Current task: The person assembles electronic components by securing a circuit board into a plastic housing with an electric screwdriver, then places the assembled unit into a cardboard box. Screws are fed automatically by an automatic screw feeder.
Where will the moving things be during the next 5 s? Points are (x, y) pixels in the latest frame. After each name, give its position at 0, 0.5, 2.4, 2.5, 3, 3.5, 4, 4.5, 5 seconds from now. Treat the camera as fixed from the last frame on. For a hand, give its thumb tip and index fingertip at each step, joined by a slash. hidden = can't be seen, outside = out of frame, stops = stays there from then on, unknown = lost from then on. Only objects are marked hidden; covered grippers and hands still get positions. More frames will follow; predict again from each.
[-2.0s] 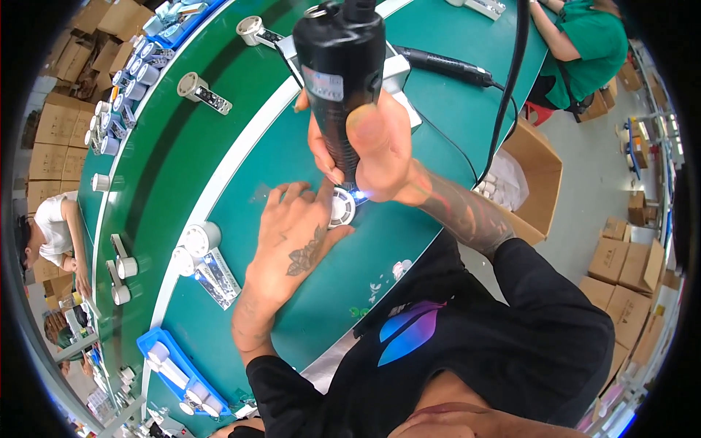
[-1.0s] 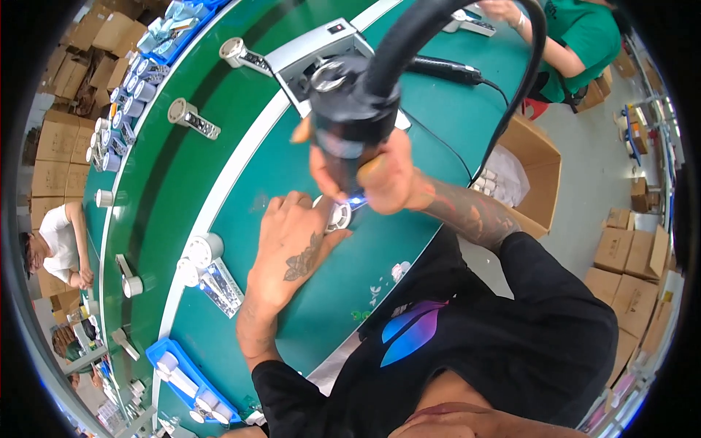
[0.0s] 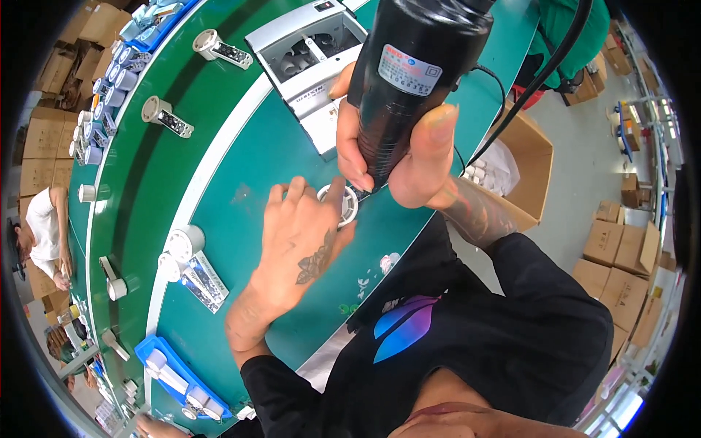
black electric screwdriver: (407, 82) (409, 104) outside outside (406, 51) (395, 73) (377, 19) (406, 68) (425, 75)
white plastic housing with circuit board: (349, 201) (346, 207) (116, 215) stops
white plastic housing with circuit board: (165, 116) (165, 116) (330, 200) (339, 197) (346, 184) (346, 186) (353, 186) (344, 185) (341, 182)
left hand: (341, 224)/(336, 183) (344, 226)/(339, 185) (306, 224)/(289, 200) (325, 226)/(299, 209) (344, 203)/(332, 182) (344, 201)/(333, 192) (347, 200)/(336, 184) stops
right hand: (467, 119)/(328, 89) (459, 149)/(336, 114) (432, 1)/(313, 3) (412, 6)/(314, 16) (447, 63)/(348, 57) (432, 112)/(341, 84) (409, 27)/(340, 3) (451, 79)/(348, 71) (471, 88)/(355, 78)

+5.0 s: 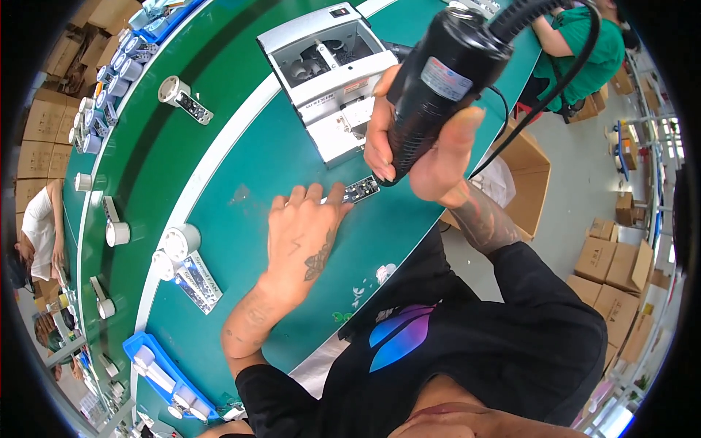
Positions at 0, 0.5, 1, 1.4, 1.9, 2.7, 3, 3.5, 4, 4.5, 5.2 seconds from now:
black electric screwdriver: (440, 93) (467, 127) (513, 73) (396, 74) (336, 95) (385, 36) (405, 76) (373, 115) (389, 147) (529, 161) (496, 121)
white plastic housing with circuit board: (348, 194) (350, 194) (369, 189) (343, 210) (333, 219) (349, 211) (339, 215) (330, 224) (329, 231) (221, 235) (163, 230)
white plastic housing with circuit board: (183, 99) (183, 99) (183, 99) (183, 99) (183, 99) (183, 99) (183, 99) (183, 99) (183, 99) (183, 99) (150, 160)
left hand: (346, 209)/(335, 194) (346, 211)/(336, 198) (361, 205)/(348, 180) (321, 235)/(299, 189) (323, 237)/(303, 203) (325, 237)/(320, 191) (324, 236)/(321, 192) (325, 240)/(315, 212) (328, 238)/(315, 225) (232, 262)/(206, 226) (141, 165)/(144, 142)
right hand: (486, 111)/(369, 88) (508, 191)/(393, 132) (576, 105)/(405, 54) (450, 75)/(328, 60) (383, 126)/(282, 106) (434, 22)/(345, 17) (470, 79)/(335, 67) (414, 166)/(312, 128) (415, 212)/(299, 129) (613, 176)/(549, 102) (557, 115)/(456, 111)

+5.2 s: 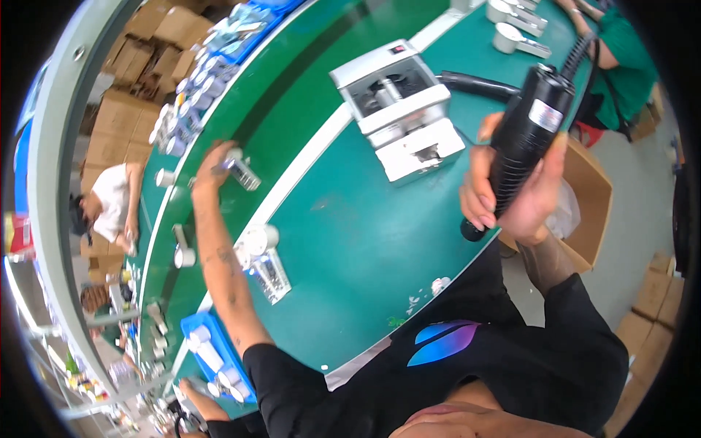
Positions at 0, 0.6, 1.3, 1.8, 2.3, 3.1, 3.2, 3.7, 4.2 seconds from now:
black electric screwdriver: (524, 142) (423, 73) (431, 129) (464, 124) (467, 131) (461, 121) (459, 127) (487, 160) (456, 95)
white plastic housing with circuit board: (257, 216) (219, 207) stops
white plastic housing with circuit board: (237, 166) (389, 223) (403, 217) (404, 216) (405, 216) (407, 213) (408, 213) (408, 214) (420, 211)
left hand: (226, 170)/(230, 150) (376, 244)/(362, 224) (398, 230)/(397, 209) (399, 229)/(395, 210) (398, 227)/(396, 210) (400, 225)/(398, 206) (400, 225)/(398, 206) (401, 227)/(398, 207) (421, 226)/(406, 194)
right hand: (578, 131)/(490, 136) (461, 80)/(386, 73) (464, 142)/(403, 129) (505, 130)/(415, 115) (496, 168)/(415, 134) (497, 127)/(411, 107) (493, 131)/(413, 115) (513, 213)/(432, 164) (530, 80)/(421, 55)

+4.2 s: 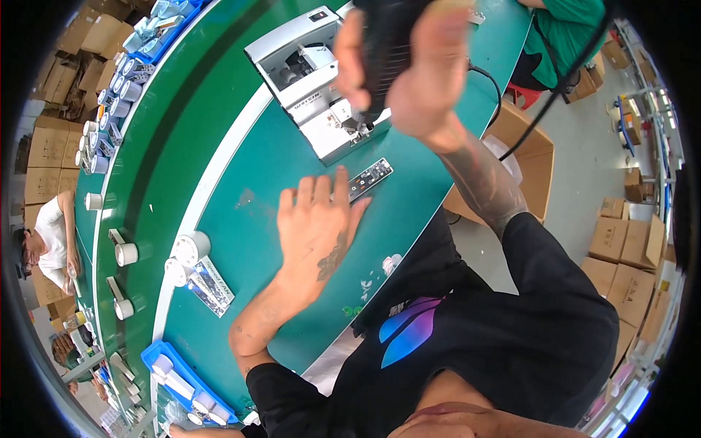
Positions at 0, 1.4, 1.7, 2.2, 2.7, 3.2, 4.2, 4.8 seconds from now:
black electric screwdriver: (386, 46) (318, 120) (380, 38) (361, 81) (377, 117) (384, 103) (486, 126) (493, 127)
white plastic housing with circuit board: (355, 188) (333, 207) (341, 195) (331, 201) (326, 208) (328, 206) (151, 216) (139, 222)
left hand: (359, 204)/(337, 172) (326, 230)/(319, 197) (330, 232)/(321, 185) (330, 227)/(320, 183) (330, 231)/(319, 199) (331, 229)/(321, 188) (162, 216)/(144, 213) (207, 253)/(197, 227)
right hand: (476, 22)/(343, 9) (359, 142)/(289, 126) (432, 9)/outside (434, 84)/(299, 91) (443, 157)/(306, 131) (446, 136)/(311, 122) (554, 133)/(454, 100) (559, 144)/(442, 116)

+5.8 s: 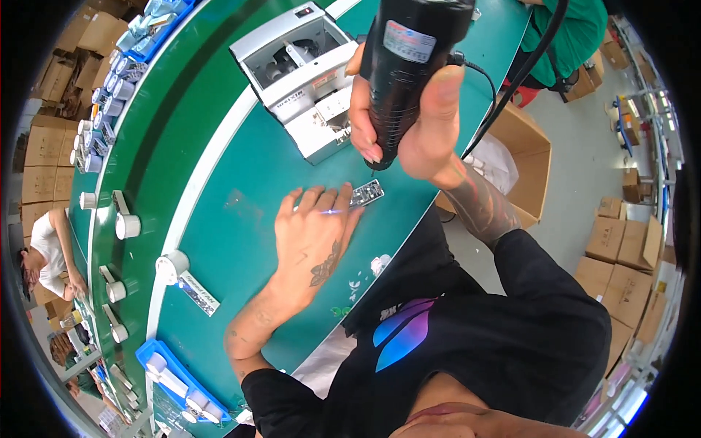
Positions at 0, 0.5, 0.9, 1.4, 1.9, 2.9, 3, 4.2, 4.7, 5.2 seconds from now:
black electric screwdriver: (405, 68) (422, 85) (430, 112) (331, 51) (421, 80) (346, 49) (334, 48) (452, 92) (460, 112) (522, 90)
white plastic housing with circuit board: (354, 199) (356, 197) (356, 198) (355, 193) (357, 193) (353, 194) (353, 194) (354, 192) (354, 191) (356, 185)
right hand: (465, 77)/(343, 70) (463, 101)/(354, 86) (472, 149)/(357, 119) (368, 21)/(292, 37) (469, 99)/(362, 84) outside outside (519, 122)/(381, 76) (509, 156)/(386, 105) (593, 157)/(456, 50)

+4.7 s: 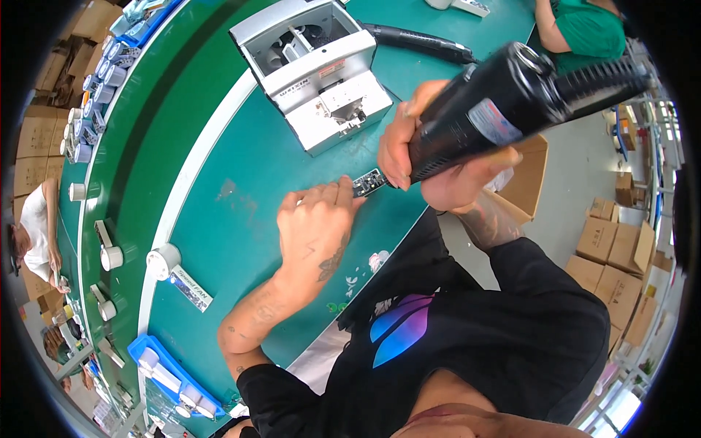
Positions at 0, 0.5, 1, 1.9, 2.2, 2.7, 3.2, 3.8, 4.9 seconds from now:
black electric screwdriver: (482, 115) (549, 101) (358, 28) (301, 88) (308, 97) (394, 15) (362, 37) (322, 102) outside
white plastic housing with circuit board: (357, 187) (358, 179) (336, 196) (324, 205) (324, 206) (332, 196) (332, 197) (323, 208) (148, 180)
left hand: (359, 202)/(345, 185) (360, 196)/(346, 174) (322, 232)/(305, 182) (321, 232)/(304, 194) (322, 230)/(305, 204) (318, 230)/(305, 183) (320, 229)/(306, 182) (323, 229)/(306, 200) (155, 189)/(141, 191)
right hand: (531, 167)/(399, 99) (607, 173)/(490, 51) outside (365, 124)/(249, 107) (351, 156)/(255, 115) (506, 8)/outside (433, 2)/(310, 23) (400, 128)/(263, 120) outside

